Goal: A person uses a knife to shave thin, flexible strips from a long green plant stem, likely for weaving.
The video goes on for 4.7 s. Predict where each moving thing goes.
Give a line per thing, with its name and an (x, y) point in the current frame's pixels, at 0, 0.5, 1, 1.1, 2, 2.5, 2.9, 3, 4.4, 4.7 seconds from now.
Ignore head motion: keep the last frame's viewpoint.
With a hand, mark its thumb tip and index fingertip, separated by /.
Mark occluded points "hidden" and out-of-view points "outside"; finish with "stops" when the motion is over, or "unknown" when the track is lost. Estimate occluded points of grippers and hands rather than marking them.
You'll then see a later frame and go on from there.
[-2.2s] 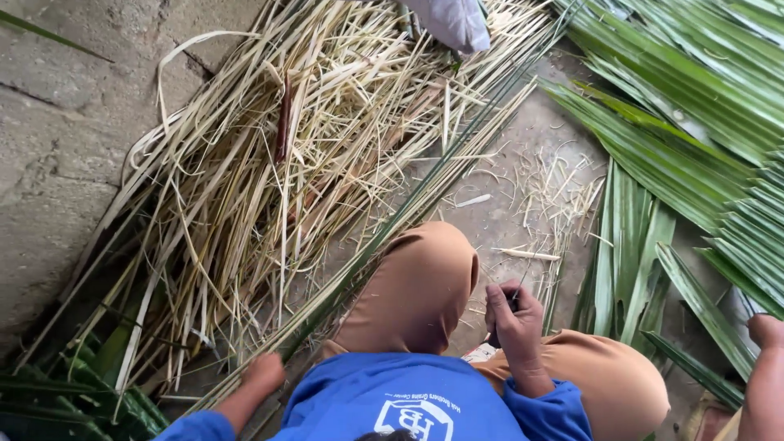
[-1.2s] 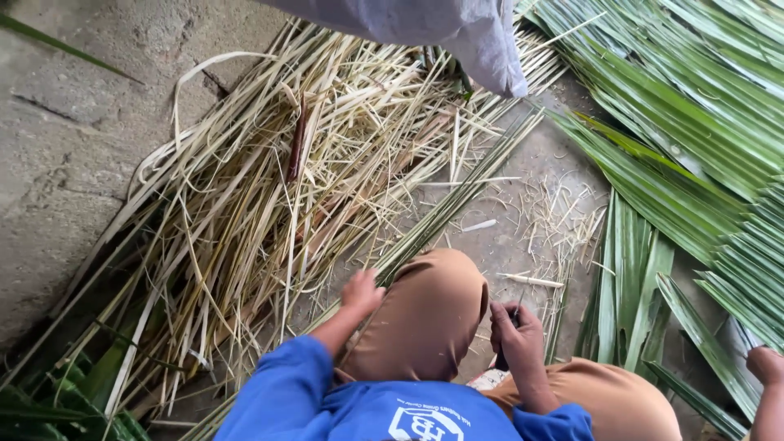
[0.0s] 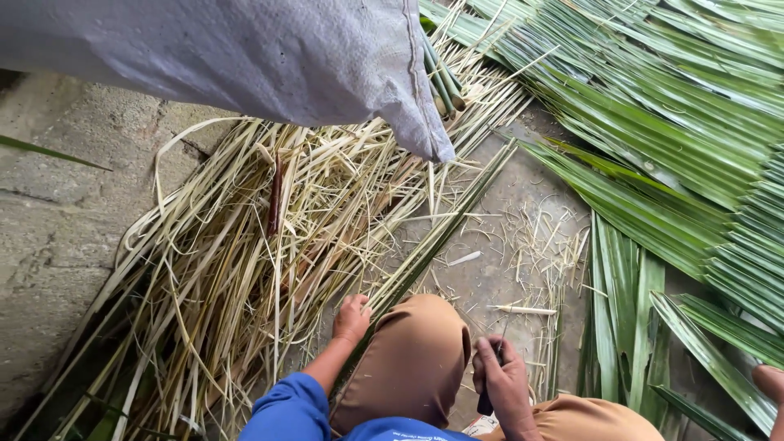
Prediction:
knife with dark wooden handle: (491, 372) (496, 368) (532, 336) (542, 320) (520, 241) (537, 231) (489, 246) (462, 256) (477, 286) (478, 293)
long thin green plant stem: (390, 284) (372, 308) (381, 314) (383, 315) (426, 280) (450, 269) (392, 303) (378, 302) (451, 267) (448, 273)
left hand: (366, 310)/(367, 303) (345, 310)/(349, 303) (363, 332)/(368, 321) (365, 341)/(368, 328) (324, 390)/(326, 368) outside unknown
right hand: (483, 344)/(478, 348) (500, 341)/(476, 339) (537, 302)/(520, 297) (549, 282)/(534, 276) (512, 213)/(517, 214) (531, 205)/(539, 207) (470, 221)/(482, 222) (443, 238)/(453, 237) (469, 261)/(466, 252) (465, 268)/(463, 260)

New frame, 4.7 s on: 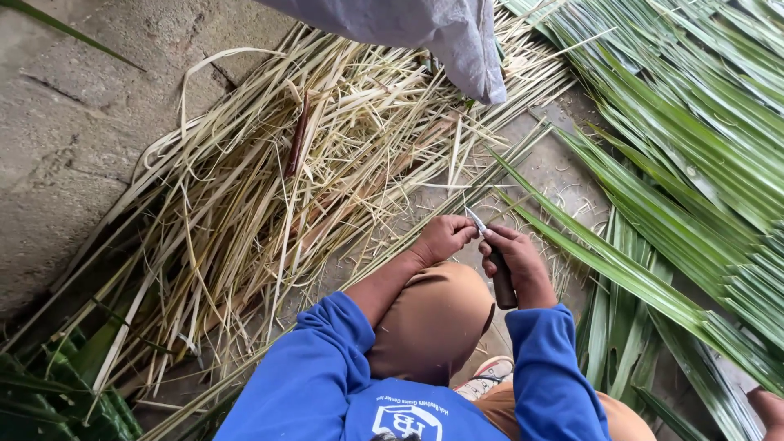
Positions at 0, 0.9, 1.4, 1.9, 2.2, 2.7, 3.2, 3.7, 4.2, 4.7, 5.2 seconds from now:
knife with dark wooden handle: (496, 258) (539, 252) (505, 257) (500, 258) (504, 259) (538, 255) (505, 257) (506, 257) (550, 249) (509, 257) (559, 246)
left hand: (472, 231)/(475, 234) (462, 246)/(461, 250) (459, 234)/(464, 230) (473, 233)/(478, 232) (471, 238)/(476, 239) (455, 236)/(459, 232) (479, 219)/(480, 219) (478, 224)/(478, 225) (475, 232)/(476, 233) (475, 228)/(475, 229) (478, 236)/(480, 238)
right hand: (488, 232)/(487, 225) (543, 227)/(543, 222) (497, 228)/(498, 214) (493, 231)/(492, 223) (498, 229)/(501, 223) (540, 221)/(542, 206) (500, 230)/(497, 211) (500, 231)/(496, 213) (556, 216)/(551, 201) (504, 232)/(501, 220) (574, 214)/(570, 201)

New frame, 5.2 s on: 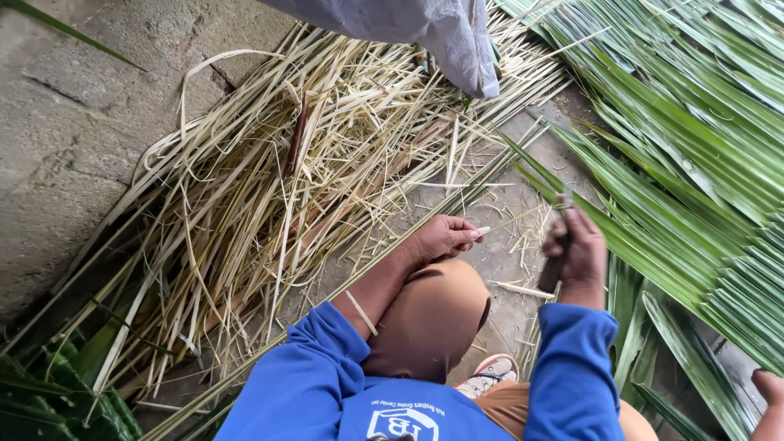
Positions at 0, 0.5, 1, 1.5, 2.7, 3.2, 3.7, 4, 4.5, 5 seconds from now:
knife with dark wooden handle: (557, 245) (508, 254) (507, 256) (501, 257) (504, 256) (524, 248) (532, 252) (508, 255) (493, 259) (511, 249)
long thin green plant stem: (473, 238) (467, 228) (461, 234) (465, 231) (467, 233) (469, 236) (464, 221) (464, 222) (461, 234) (466, 237)
left hand: (477, 236)/(479, 237) (471, 228)/(472, 223) (474, 219)/(477, 222) (475, 224)/(475, 224) (470, 228)/(470, 230) (474, 233)/(474, 235) (469, 223)/(469, 218) (467, 221)/(471, 224) (469, 227)/(467, 228) (470, 231)/(472, 237)
right hand: (573, 213)/(568, 201) (503, 227)/(502, 210) (499, 228)/(496, 213) (492, 231)/(490, 217) (495, 229)/(492, 219) (525, 220)/(524, 213) (536, 220)/(535, 205) (504, 229)/(499, 210) (485, 236)/(479, 219) (511, 224)/(509, 212)

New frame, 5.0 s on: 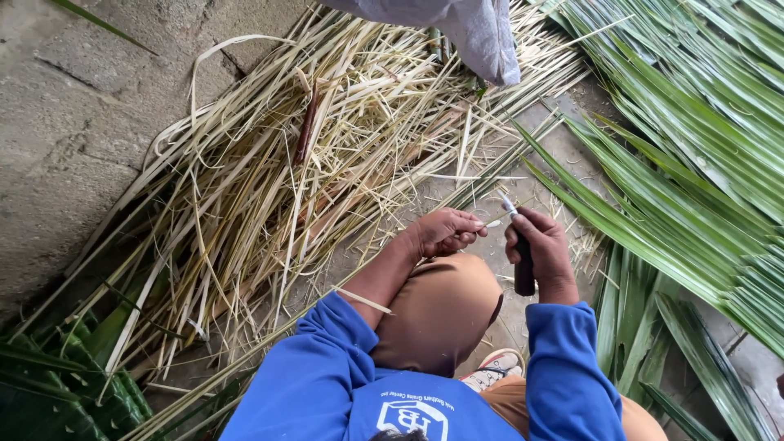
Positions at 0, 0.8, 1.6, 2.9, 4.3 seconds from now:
knife with dark wooden handle: (521, 244) (511, 249) (571, 240) (536, 243) (540, 244)
right hand: (522, 218)/(520, 206) (506, 223)/(502, 203) (574, 205)/(573, 194) (533, 209)/(535, 205) (542, 212)/(540, 198)

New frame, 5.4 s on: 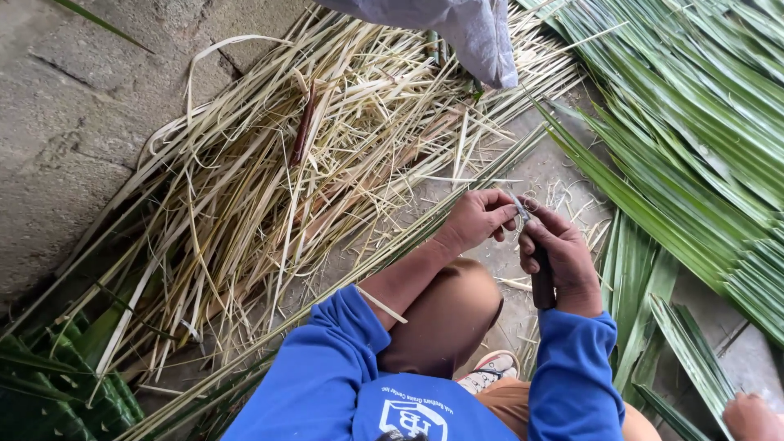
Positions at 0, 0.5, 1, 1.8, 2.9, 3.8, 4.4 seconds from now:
knife with dark wooden handle: (537, 252) (540, 258) (577, 258) (528, 260) (538, 268) (527, 260) (525, 260)
long thin green plant stem: (496, 217) (495, 222) (483, 252) (486, 227) (489, 232) (482, 224) (477, 211)
left hand: (514, 209)/(517, 210) (508, 220)/(507, 222) (500, 247)/(502, 248) (497, 222)/(499, 219) (498, 230)/(498, 227) (495, 216)/(498, 216) (496, 215)/(492, 206)
right hand: (534, 223)/(528, 199) (532, 233)/(523, 208) (584, 220)/(578, 193) (522, 231)/(516, 205) (539, 229)/(536, 206) (516, 232)/(514, 205) (523, 226)/(519, 209)

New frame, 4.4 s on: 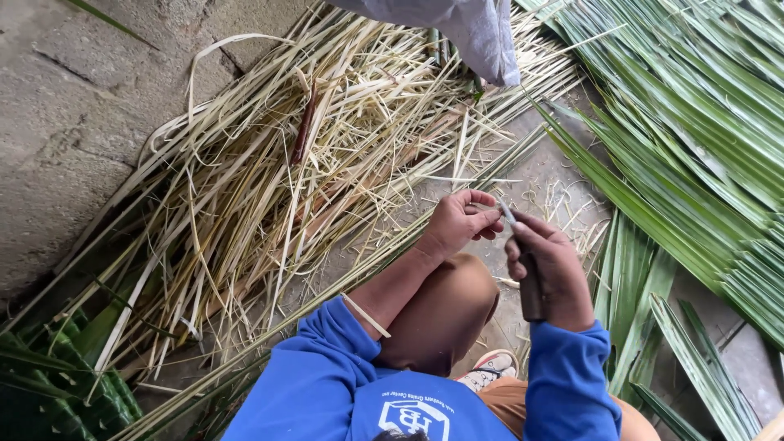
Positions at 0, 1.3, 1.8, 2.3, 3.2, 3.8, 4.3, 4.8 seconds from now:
knife with dark wooden handle: (526, 260) (519, 255) (497, 319) (503, 294) (522, 214) (529, 223) (526, 227) (520, 229)
long thin green plant stem: (478, 211) (435, 245) (428, 229) (462, 220) (477, 228) (482, 235) (482, 240) (480, 242)
left hand: (497, 215)/(494, 206) (450, 234)/(458, 235) (455, 208)/(466, 216) (474, 220)/(479, 207) (494, 228)/(506, 216) (506, 235)/(516, 224) (506, 238)/(517, 235) (503, 239)/(510, 237)
right hand: (524, 226)/(520, 209) (518, 224)/(515, 206) (487, 269)/(494, 270) (490, 263)/(490, 264) (513, 221)/(518, 233) (514, 235)/(521, 237) (510, 239)/(521, 244) (504, 239)/(526, 247)

